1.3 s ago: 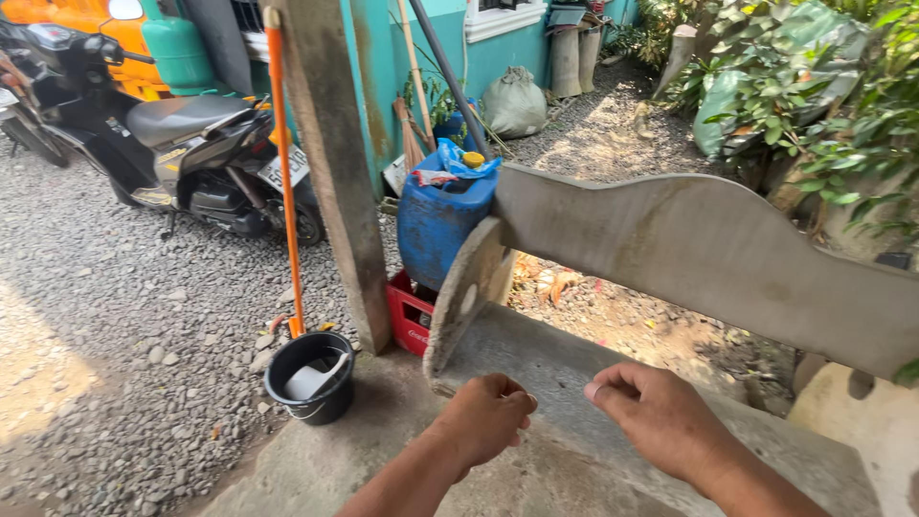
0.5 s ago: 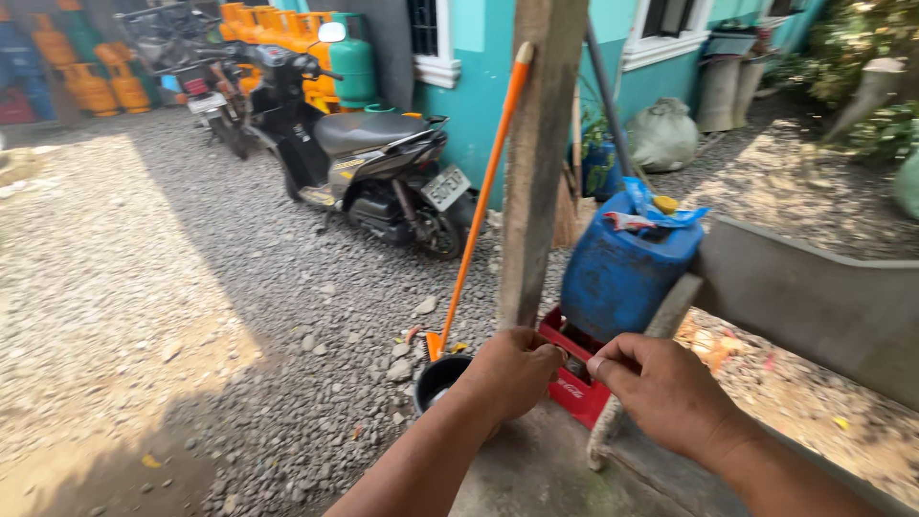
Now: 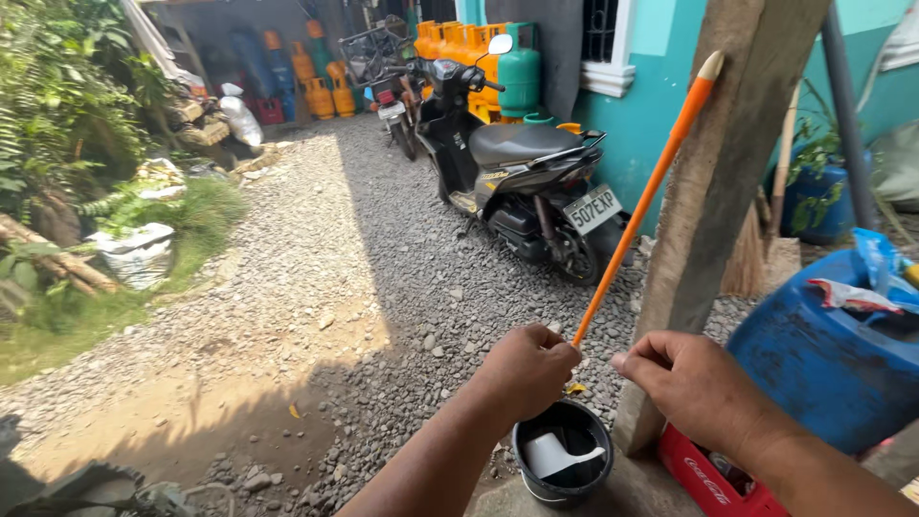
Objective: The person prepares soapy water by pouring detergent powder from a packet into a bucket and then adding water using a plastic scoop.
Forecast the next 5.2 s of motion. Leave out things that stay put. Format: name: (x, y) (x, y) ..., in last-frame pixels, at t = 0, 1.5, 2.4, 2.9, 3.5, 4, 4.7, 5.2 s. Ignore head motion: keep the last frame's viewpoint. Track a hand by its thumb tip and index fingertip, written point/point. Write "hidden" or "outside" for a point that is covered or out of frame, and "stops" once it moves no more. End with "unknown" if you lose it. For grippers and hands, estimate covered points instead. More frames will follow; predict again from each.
black plastic bucket: (561, 452) (561, 452) (561, 452) (546, 456) (555, 494) outside outside outside
left hand: (579, 353)/(569, 356) (697, 353)/(691, 365) (499, 489)/(495, 485) (502, 449)/(486, 433) (482, 482)/(497, 463) outside outside outside
right hand: (609, 358)/(629, 378) (728, 358)/(734, 378) outside outside outside outside outside outside

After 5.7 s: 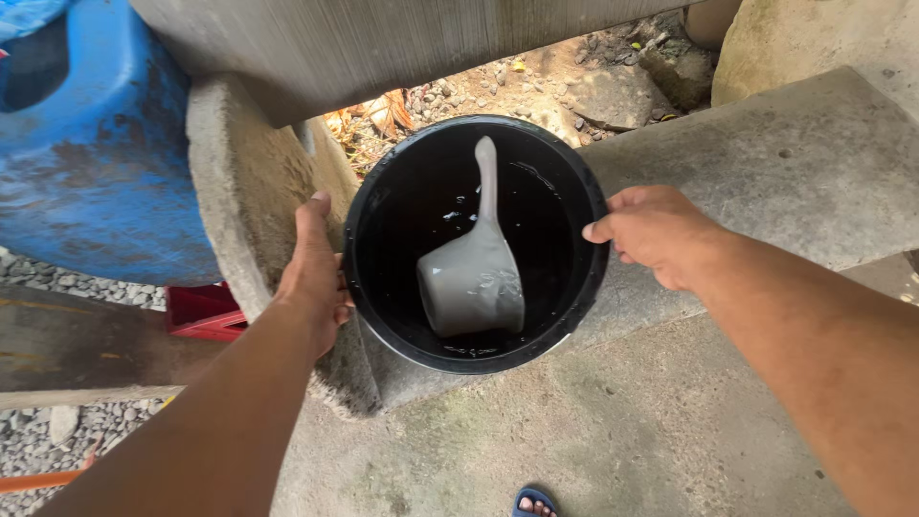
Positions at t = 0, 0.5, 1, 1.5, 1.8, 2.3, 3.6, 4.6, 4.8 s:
red and white Surf detergent packet: outside outside outside outside outside outside (131, 61) (378, 244) (378, 246)
left hand: (321, 196)/(361, 262) (364, 262)/(363, 257) (374, 250)/(341, 239) (310, 225)/(299, 216) (172, 177)/(166, 163) (162, 192)/(141, 183) (157, 22)/(238, 50) (378, 211)/(393, 215) (358, 202)/(372, 187)
right hand: (589, 233)/(592, 227) (592, 234)/(595, 234) (586, 236)/(613, 199) (547, 161)/(579, 133) (403, 79)/(450, 66) (156, 50)/(239, 35) (305, 20)/outside (416, 196)/(426, 213) (421, 202)/(424, 223)

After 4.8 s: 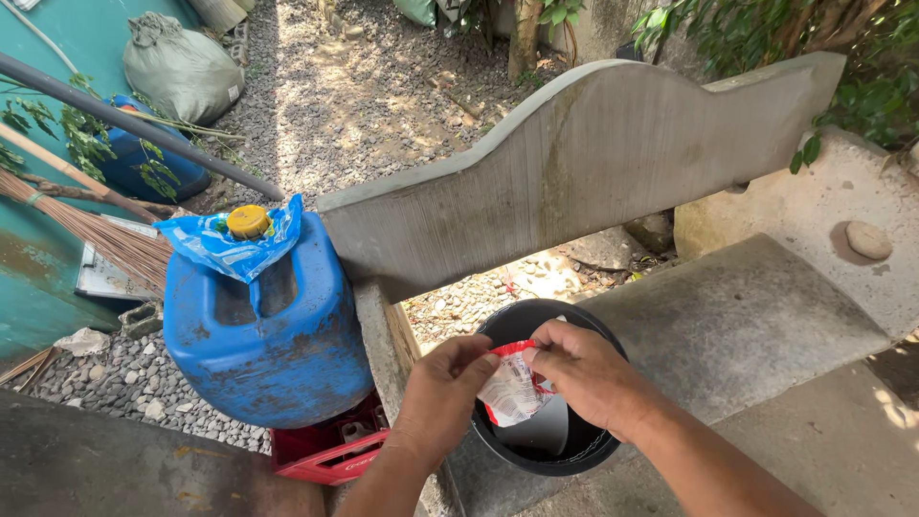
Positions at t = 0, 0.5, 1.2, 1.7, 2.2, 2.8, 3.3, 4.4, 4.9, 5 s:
red and white Surf detergent packet: (514, 383) (505, 377) (500, 398) (504, 389) (511, 386) (510, 392) (511, 341) (492, 339) stops
left hand: (490, 356)/(488, 344) (480, 365)/(490, 374) (499, 370)/(497, 384) (504, 361)/(508, 370) (504, 349)/(508, 362) (516, 331)/(521, 348) (472, 310)/(485, 315) (480, 339)/(487, 342) stops
right hand: (527, 354)/(526, 366) (533, 354)/(535, 368) (513, 358)/(515, 368) (518, 358)/(513, 362) (525, 355)/(522, 366) (530, 356)/(541, 350) (549, 330)/(546, 338) (557, 349)/(553, 360) (558, 343)/(553, 349) (557, 335)/(551, 346)

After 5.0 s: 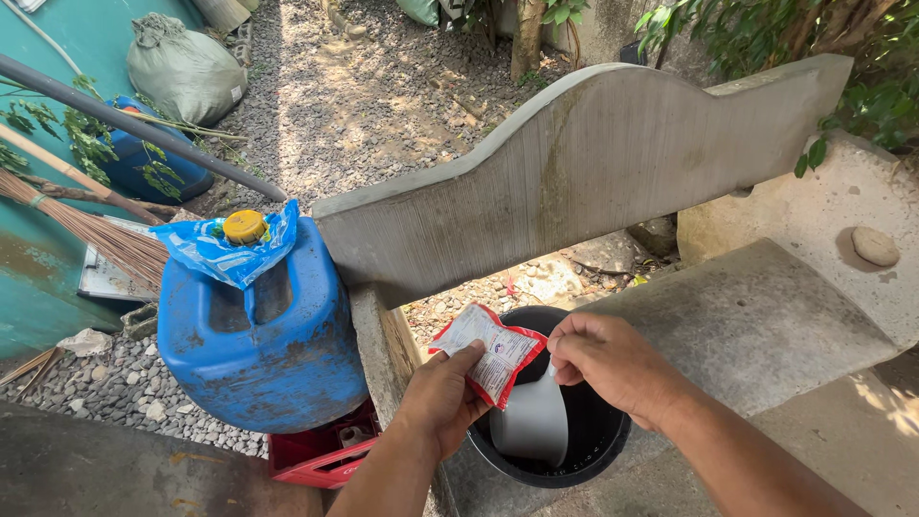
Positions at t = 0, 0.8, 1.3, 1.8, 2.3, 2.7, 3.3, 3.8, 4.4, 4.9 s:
red and white Surf detergent packet: (488, 353) (516, 355) (547, 354) (550, 343) (547, 354) (545, 356) (556, 366) (544, 357) (515, 362) (524, 346)
left hand: (473, 345)/(482, 352) (479, 347)/(492, 352) (536, 334)/(538, 308) (531, 323)/(529, 329) (533, 320)/(536, 322) (531, 312)/(532, 319) (538, 313)/(542, 314) (531, 311)/(527, 315) (508, 327)/(508, 330) (504, 307)/(505, 308)
right hand: (556, 343)/(550, 353) (544, 345)/(543, 336) (551, 330)/(549, 331) (568, 332)/(564, 322) (553, 322)/(555, 315) (556, 320)/(563, 313) (561, 300)/(570, 312) (551, 293)/(547, 312) (526, 328)/(537, 324) (521, 282)/(533, 306)

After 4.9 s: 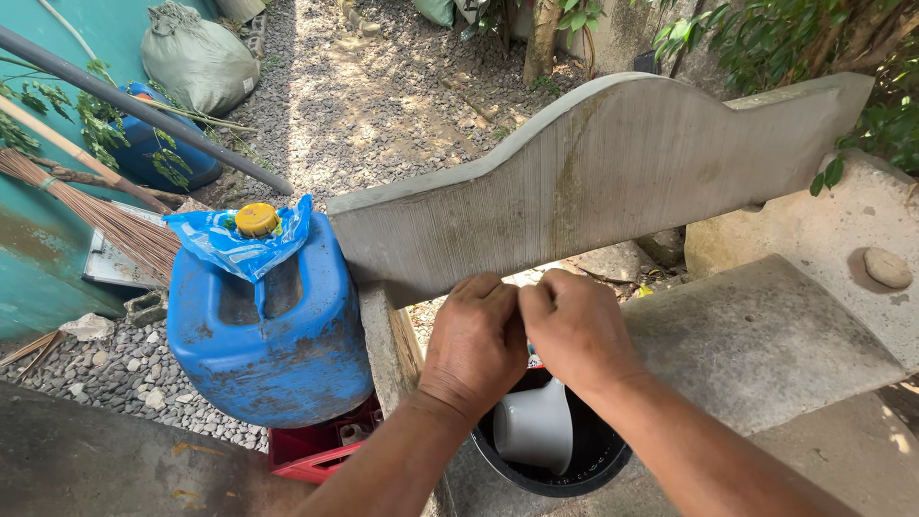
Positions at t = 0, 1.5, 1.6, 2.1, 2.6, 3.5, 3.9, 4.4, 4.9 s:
red and white Surf detergent packet: (533, 355) (540, 352) (544, 359) (568, 405) (526, 433) (509, 419) (495, 400) (491, 389) (492, 400)
small red packet corner: hidden hidden hidden hidden (569, 410) (529, 455) (530, 453) (537, 453) (539, 457)
left hand: (515, 314)/(516, 315) (555, 355)/(536, 334) (566, 362)/(541, 330) (561, 376)/(572, 382) (515, 399)/(528, 402) (524, 427)/(518, 427) (496, 425)/(486, 408) (483, 399)/(478, 396) (483, 408)/(478, 404)
right hand: (532, 289)/(543, 314) (559, 311)/(553, 331) (559, 316)/(555, 338) (585, 330)/(577, 345) (571, 394)/(566, 407) (530, 436)/(518, 452) (536, 438)/(527, 454) (546, 438)/(535, 454) (548, 443)/(539, 458)

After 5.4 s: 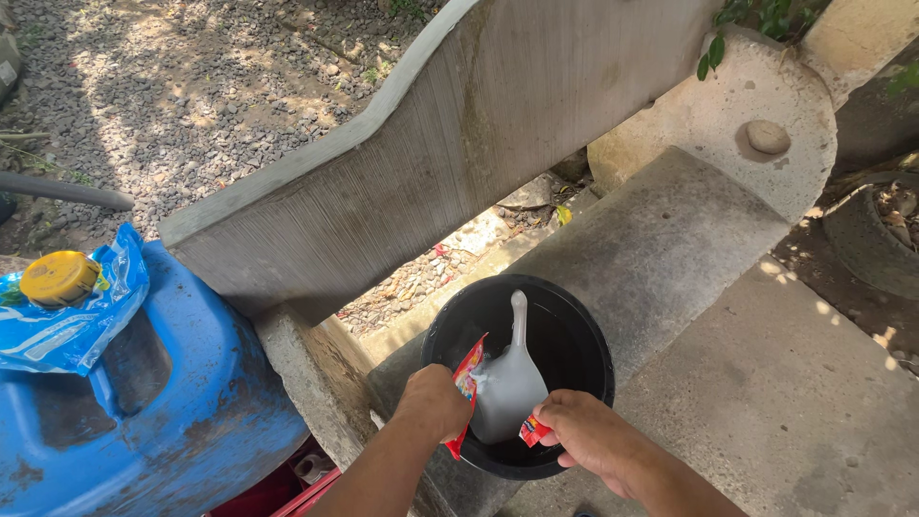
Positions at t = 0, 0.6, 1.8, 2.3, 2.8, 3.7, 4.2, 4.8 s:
red and white Surf detergent packet: (465, 392) (461, 390) (470, 391) (483, 388) (484, 370) (441, 367) (478, 385) (477, 368)
small red packet corner: (533, 429) (538, 427) (575, 443) (570, 435) (521, 415) (457, 414) (490, 431) (511, 421)
left hand: (460, 409)/(449, 403) (457, 405)/(446, 395) (487, 403)/(477, 386) (479, 400)/(484, 393) (483, 387)/(492, 365) (429, 378)/(437, 349) (454, 400)/(471, 382) (446, 356)/(451, 350)
right hand: (540, 411)/(532, 427) (543, 409)/(537, 427) (582, 421)/(574, 439) (577, 415)/(572, 435) (526, 392)/(516, 392) (454, 397)/(448, 408) (491, 412)/(479, 428) (512, 411)/(515, 401)

